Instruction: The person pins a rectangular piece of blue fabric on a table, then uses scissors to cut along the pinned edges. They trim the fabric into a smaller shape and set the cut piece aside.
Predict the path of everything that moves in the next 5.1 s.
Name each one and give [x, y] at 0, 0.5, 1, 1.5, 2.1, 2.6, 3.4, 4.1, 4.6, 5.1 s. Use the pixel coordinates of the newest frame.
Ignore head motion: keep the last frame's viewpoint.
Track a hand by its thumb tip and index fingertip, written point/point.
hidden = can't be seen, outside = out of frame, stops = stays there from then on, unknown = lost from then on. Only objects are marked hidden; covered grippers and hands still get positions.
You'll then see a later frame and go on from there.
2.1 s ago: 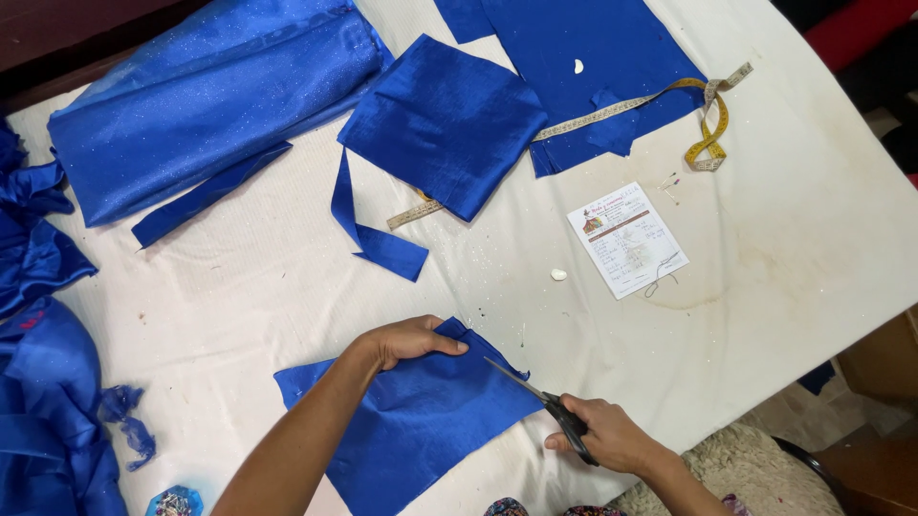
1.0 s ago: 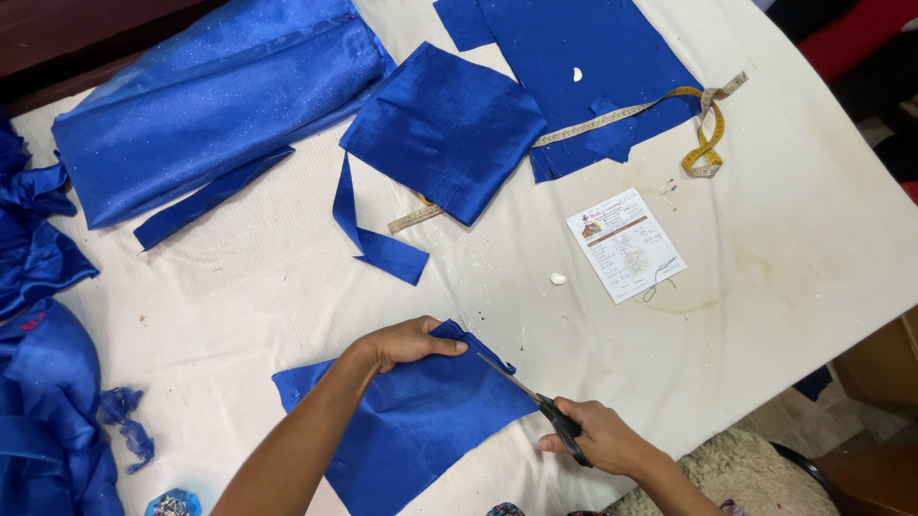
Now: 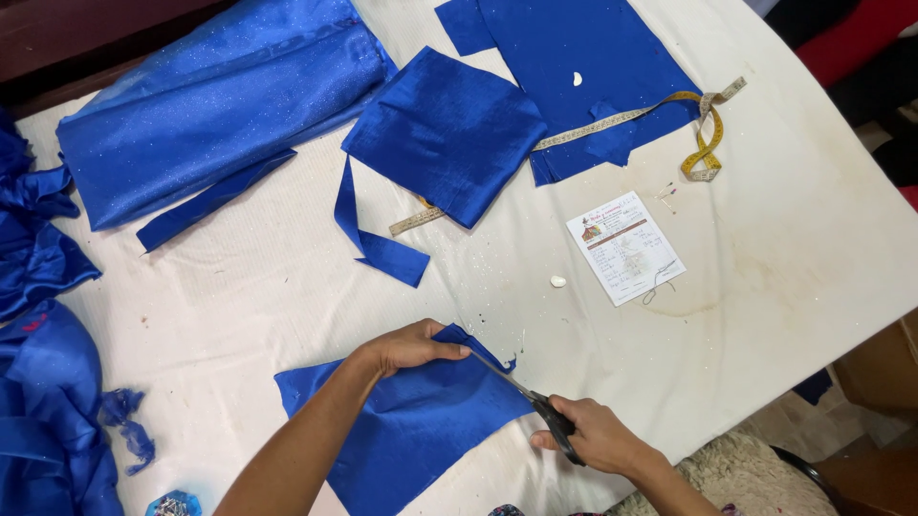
black-handled scissors: [541, 404] [535, 401] [529, 399] [524, 394] [522, 396] [527, 396] [522, 389] [519, 384] stops
left hand: [472, 351]/[477, 359] [473, 354]/[481, 358] [474, 355]/[488, 350] [474, 355]/[487, 352] [475, 358]/[487, 346] [455, 360]/[454, 336] [464, 338]/[451, 344] [460, 338]/[461, 339] [461, 341]/[462, 341] [450, 328]/[453, 332]
right hand: [527, 435]/[560, 431] [521, 435]/[555, 428] [513, 431]/[548, 425] [507, 428]/[536, 421] [507, 427]/[543, 425] [514, 428]/[544, 423] [508, 419]/[536, 415] [504, 416]/[538, 414] [501, 411]/[533, 405] [500, 410]/[528, 401]

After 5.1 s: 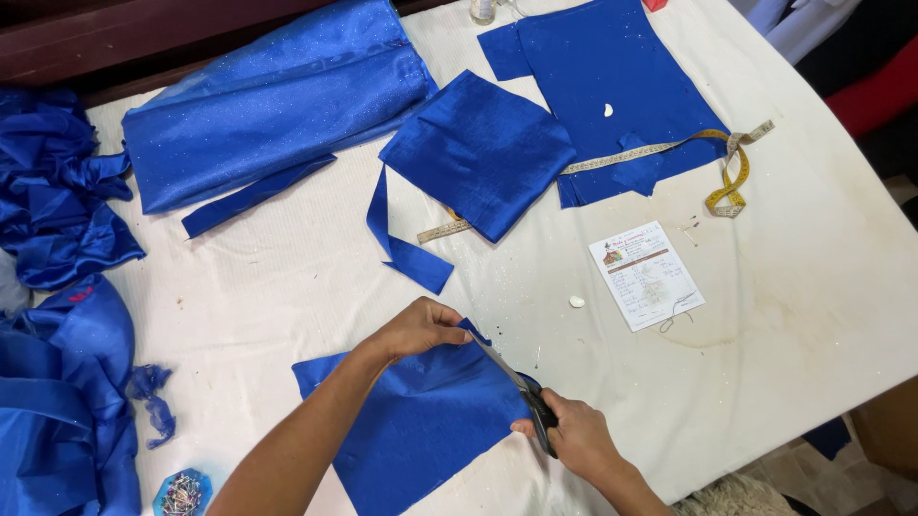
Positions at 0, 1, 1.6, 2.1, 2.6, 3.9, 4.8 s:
black-handled scissors: [529, 396] [526, 391] [522, 390] [553, 377] [612, 353] stops
rectangular blue fabric piece: [413, 414] [413, 414] [413, 415] [414, 417] [411, 429] outside [360, 511]
thin blue fabric trimming: hidden hidden hidden [491, 353] [482, 353] [474, 442] hidden
left hand: [472, 336]/[474, 340] [476, 349]/[481, 347] [481, 359]/[489, 353] [485, 366]/[487, 366] [422, 464]/[434, 460] [321, 482]/[339, 464] [358, 461]/[378, 452]
right hand: [512, 422]/[540, 417] [509, 416]/[534, 409] [501, 419]/[533, 413] [530, 400]/[553, 400] [569, 378]/[578, 352] [483, 506]/[478, 502] outside

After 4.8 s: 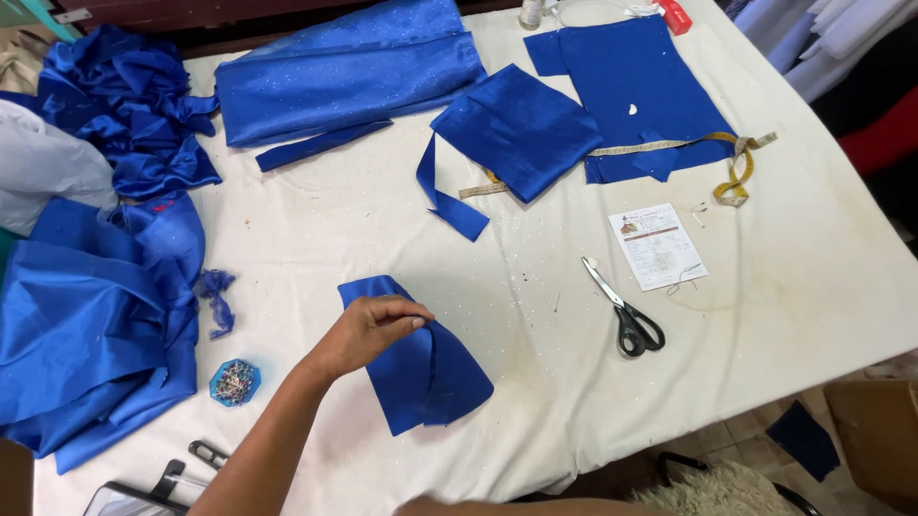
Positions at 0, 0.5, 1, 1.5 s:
rectangular blue fabric piece: [416, 361] [424, 346] [442, 330] [443, 324]
left hand: [419, 319]/[434, 318] [480, 279]/[489, 271] [383, 351]/[370, 337] [386, 372]/[370, 379]
right hand: [437, 512]/[448, 503] [470, 360]/[497, 326] [557, 301]/[562, 307] [557, 322]/[555, 317]

